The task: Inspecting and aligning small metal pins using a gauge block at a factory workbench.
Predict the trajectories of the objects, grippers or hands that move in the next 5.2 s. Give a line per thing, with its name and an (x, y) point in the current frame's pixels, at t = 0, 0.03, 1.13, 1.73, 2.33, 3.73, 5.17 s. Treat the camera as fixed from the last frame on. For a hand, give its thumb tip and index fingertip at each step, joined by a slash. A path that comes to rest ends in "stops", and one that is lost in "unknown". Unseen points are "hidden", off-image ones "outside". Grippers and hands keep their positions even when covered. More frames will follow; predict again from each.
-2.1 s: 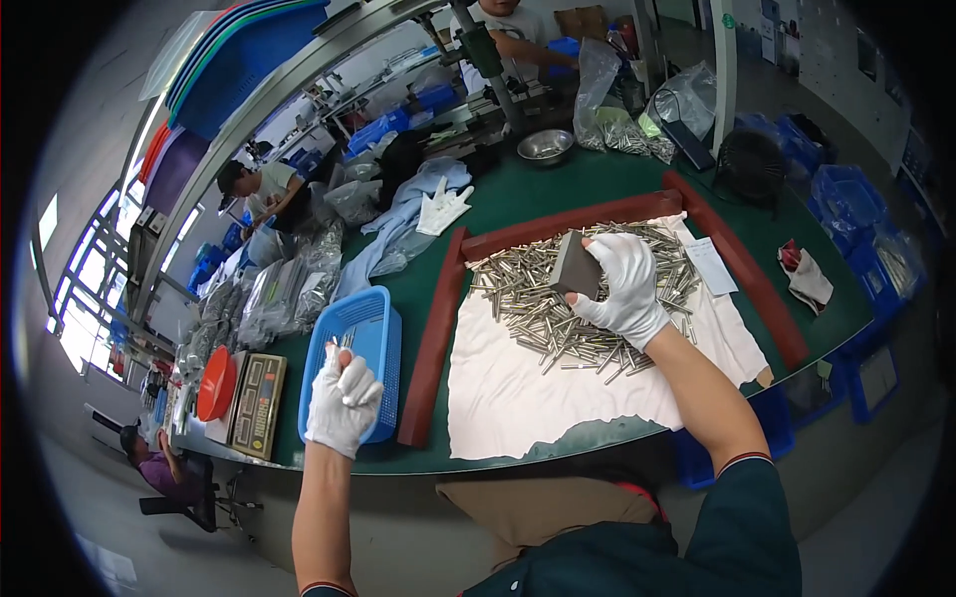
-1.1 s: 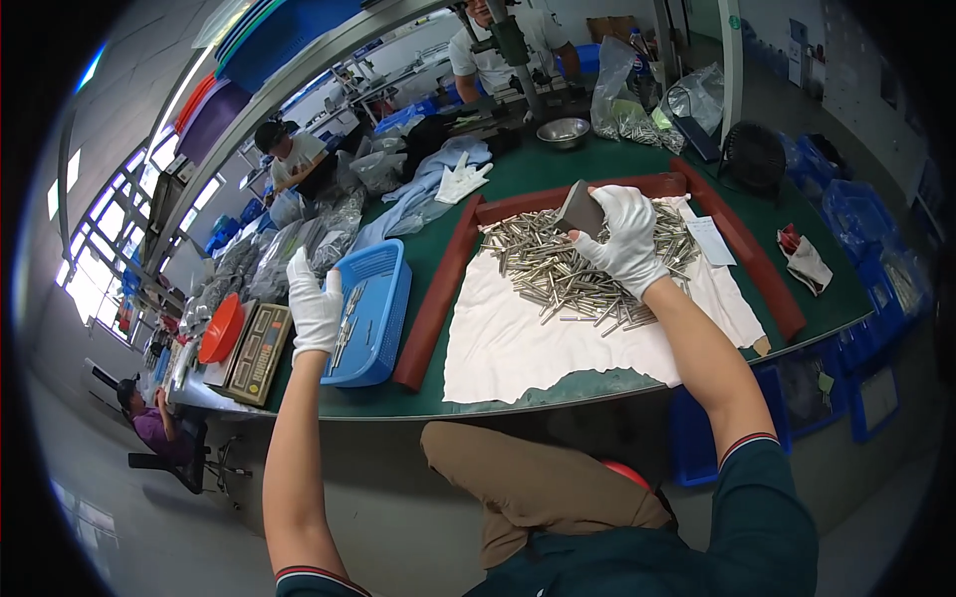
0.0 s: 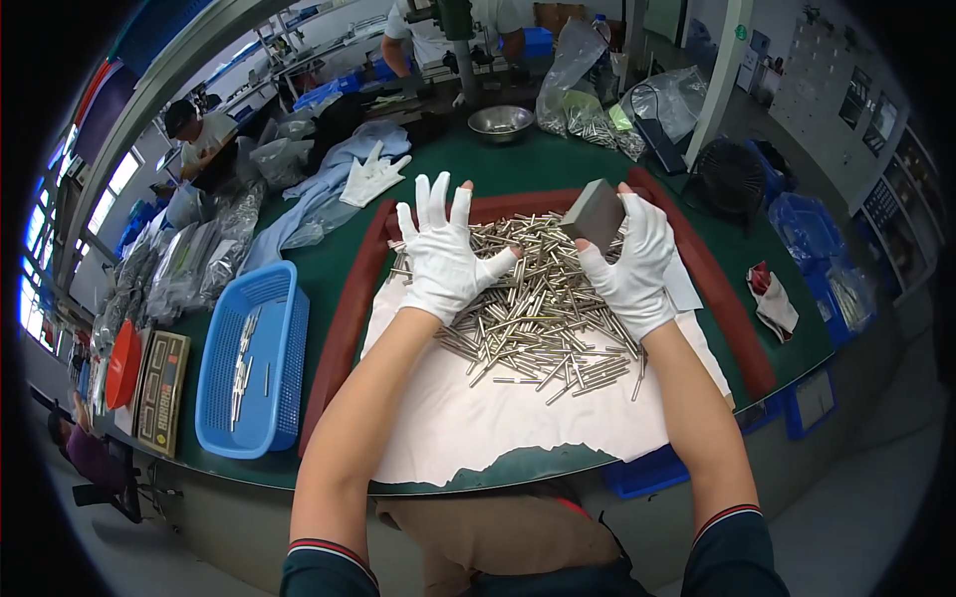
gray rectangular gauge block: (593, 215) (585, 218) (550, 237) (549, 246) (558, 241) (447, 331) (442, 340)
small steel pin: hidden hidden hidden hidden (452, 319) (430, 325) hidden
left hand: (511, 255)/(457, 186) (509, 250)/(454, 183) (437, 339)/(439, 332) (453, 348)/(458, 340) (441, 327)/(445, 317) (439, 366)/(416, 306) (425, 360)/(410, 301)
right hand: (573, 244)/(621, 188) (567, 247)/(609, 190) (529, 280)/(574, 205) (529, 290)/(577, 211) (538, 282)/(586, 208) (448, 369)/(453, 295) (445, 383)/(442, 309)

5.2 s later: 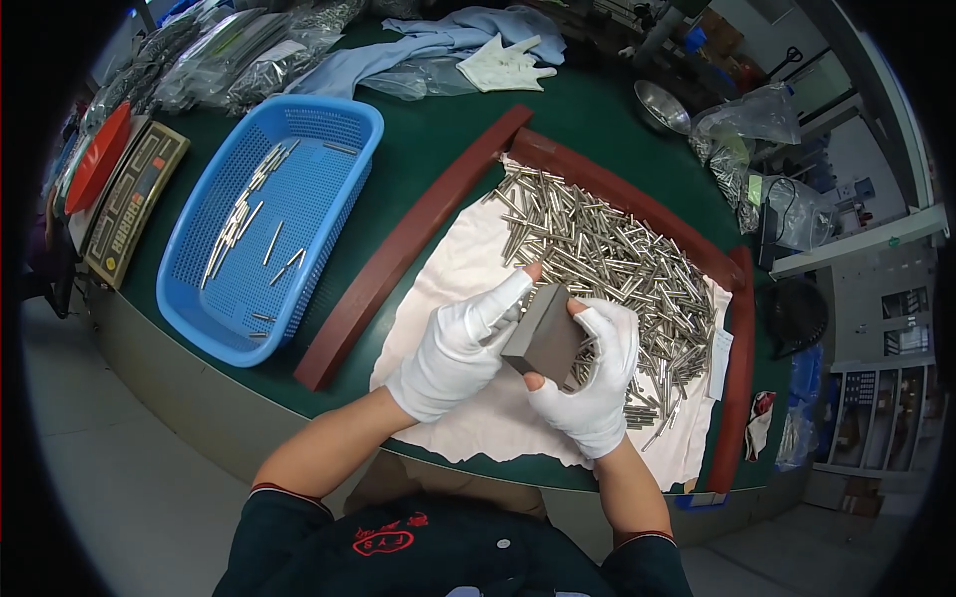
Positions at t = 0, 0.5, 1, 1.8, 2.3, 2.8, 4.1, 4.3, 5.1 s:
small steel pin: hidden hidden hidden (522, 301) (501, 293) (512, 297) (521, 300) (518, 301) hidden
left hand: (500, 332)/(528, 267) (503, 331)/(537, 276) (502, 328)/(538, 275) (503, 338)/(535, 275) (506, 324)/(500, 243) (518, 339)/(519, 256) (505, 361)/(528, 266) (501, 353)/(523, 268) (503, 340)/(538, 269)

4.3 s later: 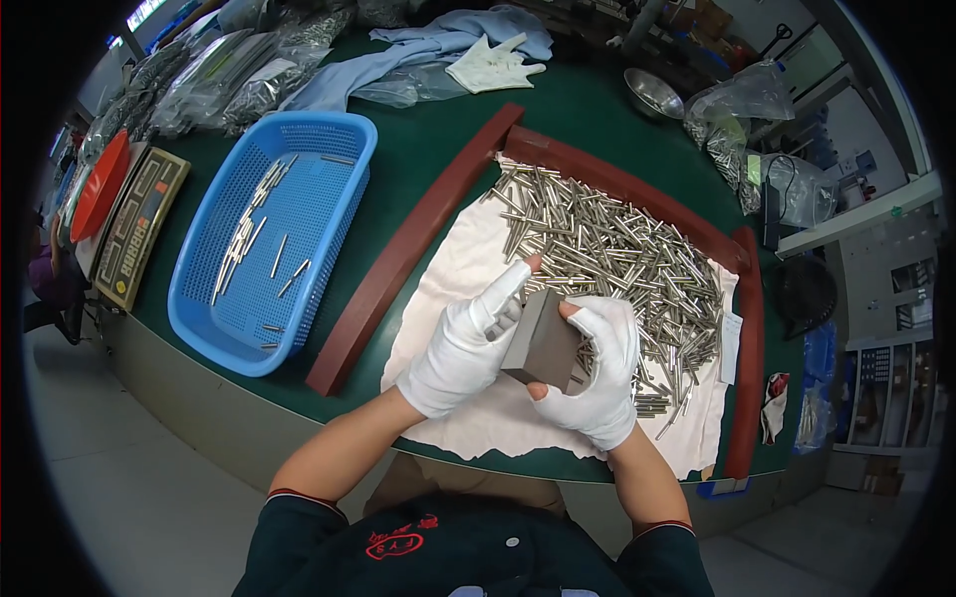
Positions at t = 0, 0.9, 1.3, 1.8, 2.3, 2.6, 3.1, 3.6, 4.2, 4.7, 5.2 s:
gray rectangular gauge block: (542, 340) (549, 326) (553, 331) (554, 327) (556, 329) (561, 324) (565, 324) (592, 302) (589, 302) (557, 315) (556, 327)
small steel pin: (523, 296) hidden hidden hidden hidden hidden hidden (531, 313) (515, 291) (518, 294) (524, 297)
left hand: (510, 348)/(525, 262) (510, 335)/(539, 262) (507, 331)/(546, 271) (502, 338)/(542, 269) (503, 340)/(545, 272) (506, 333)/(546, 270) (510, 334)/(548, 280) (530, 338)/(531, 263) (522, 327)/(506, 259) (518, 336)/(512, 262) (510, 326)/(545, 269)
right hand: (520, 376)/(567, 305) (525, 364)/(571, 299) (529, 364)/(575, 301) (530, 358)/(582, 300) (527, 366)/(583, 302) (526, 363)/(589, 301) (529, 366)/(591, 304) (560, 329)/(618, 288) (561, 327)/(615, 285) (531, 347)/(579, 295) (537, 358)/(575, 301)

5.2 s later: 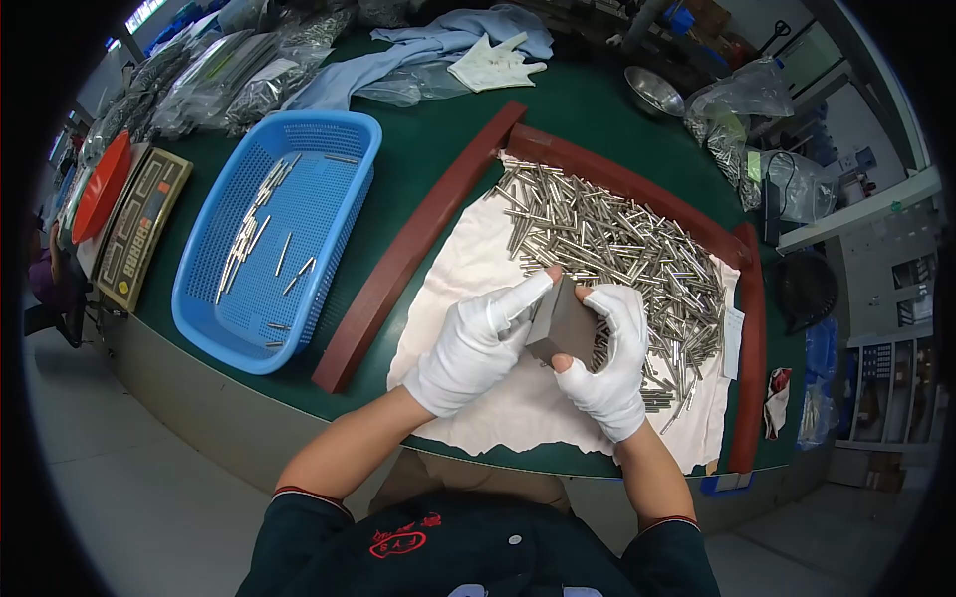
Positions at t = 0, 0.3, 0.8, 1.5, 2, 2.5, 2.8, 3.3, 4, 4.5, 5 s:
gray rectangular gauge block: (563, 322) (570, 326) (600, 301) (597, 300) (599, 301) (607, 292) (617, 291) (625, 289) (629, 288) (627, 286) (639, 287)
small steel pin: (531, 294) (534, 296) (540, 299) (536, 292) (536, 293) (524, 318) (524, 323) (529, 322) (239, 285) (280, 310) (280, 310)
small steel pin: hidden hidden hidden hidden hidden hidden hidden hidden (530, 336) (535, 343) (538, 292)
left hand: (517, 322)/(553, 265) (523, 324)/(564, 276) (539, 338)/(546, 266) (538, 330)/(538, 256) (536, 327)/(536, 254) (528, 310)/(536, 284) (527, 300)/(537, 291) (536, 320)/(540, 292) (252, 265)/(244, 263) (493, 344)/(499, 340) (533, 301)/(532, 298)
right hand: (544, 354)/(582, 297) (552, 353)/(585, 299) (576, 330)/(618, 287) (576, 328)/(618, 285) (577, 328)/(619, 286) (585, 321)/(628, 280) (594, 318)/(638, 279) (602, 313)/(645, 276) (608, 309)/(653, 273) (601, 306)/(649, 273) (625, 312)/(659, 275)

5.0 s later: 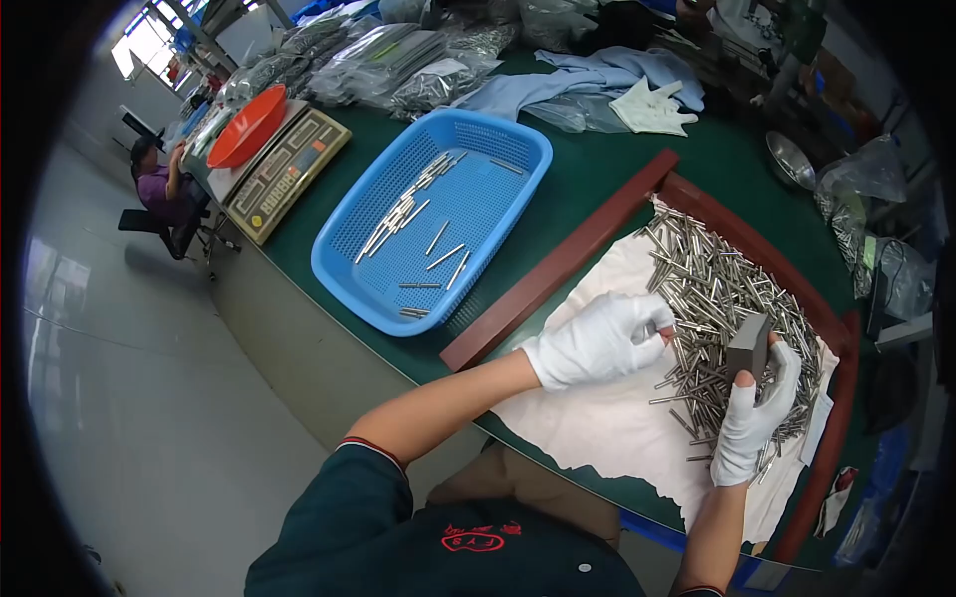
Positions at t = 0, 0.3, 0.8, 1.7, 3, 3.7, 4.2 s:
gray rectangular gauge block: (748, 348) (725, 352) (709, 352) (706, 354) (686, 359) (684, 363) (676, 368)
small steel pin: (662, 331) (649, 314) (641, 320) (645, 325) (667, 338) stops
left hand: (655, 340)/(655, 337) (646, 314)/(651, 293) (639, 314)/(648, 300) (646, 342)/(655, 299) (639, 371)/(675, 310) (630, 368)/(675, 313) (623, 372)/(672, 305)
right hand: (732, 367)/(767, 341) (701, 373)/(746, 341) (680, 376)/(731, 340) (677, 378)/(728, 341) (654, 385)/(709, 342) (647, 391)/(707, 342) (644, 394)/(699, 349)

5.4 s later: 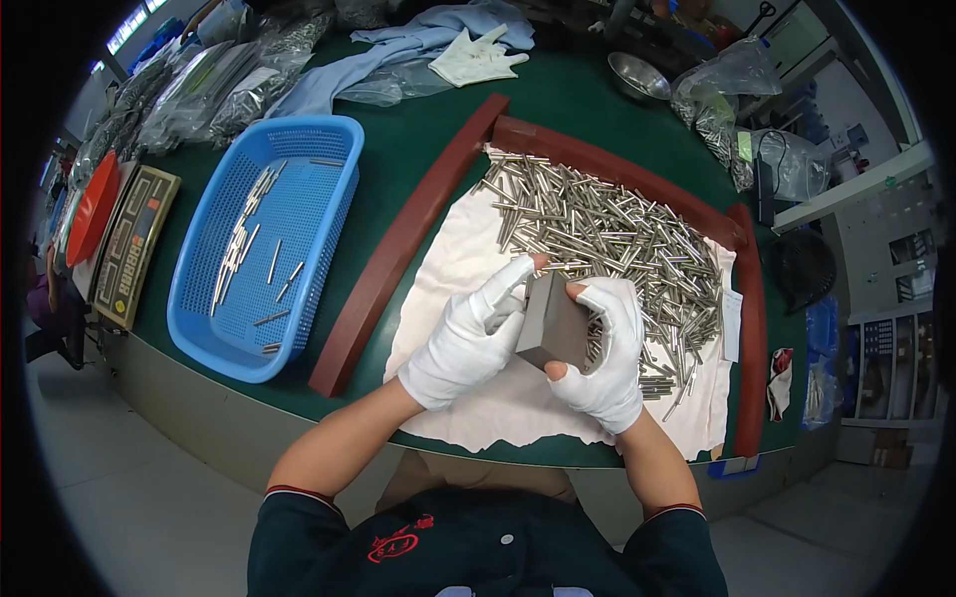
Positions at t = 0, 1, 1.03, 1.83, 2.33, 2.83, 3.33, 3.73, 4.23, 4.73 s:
gray rectangular gauge block: (553, 322) (556, 316) (556, 317) (553, 317) (560, 309) (565, 305) (562, 309) (562, 308) (559, 314) (562, 304)
right hand: (531, 356)/(575, 291) (535, 355)/(571, 291) (535, 355)/(571, 291) (530, 355)/(570, 292) (535, 347)/(577, 288) (540, 344)/(585, 284) (534, 346)/(582, 288) (534, 353)/(582, 291) (531, 350)/(581, 287) (535, 335)/(587, 282)

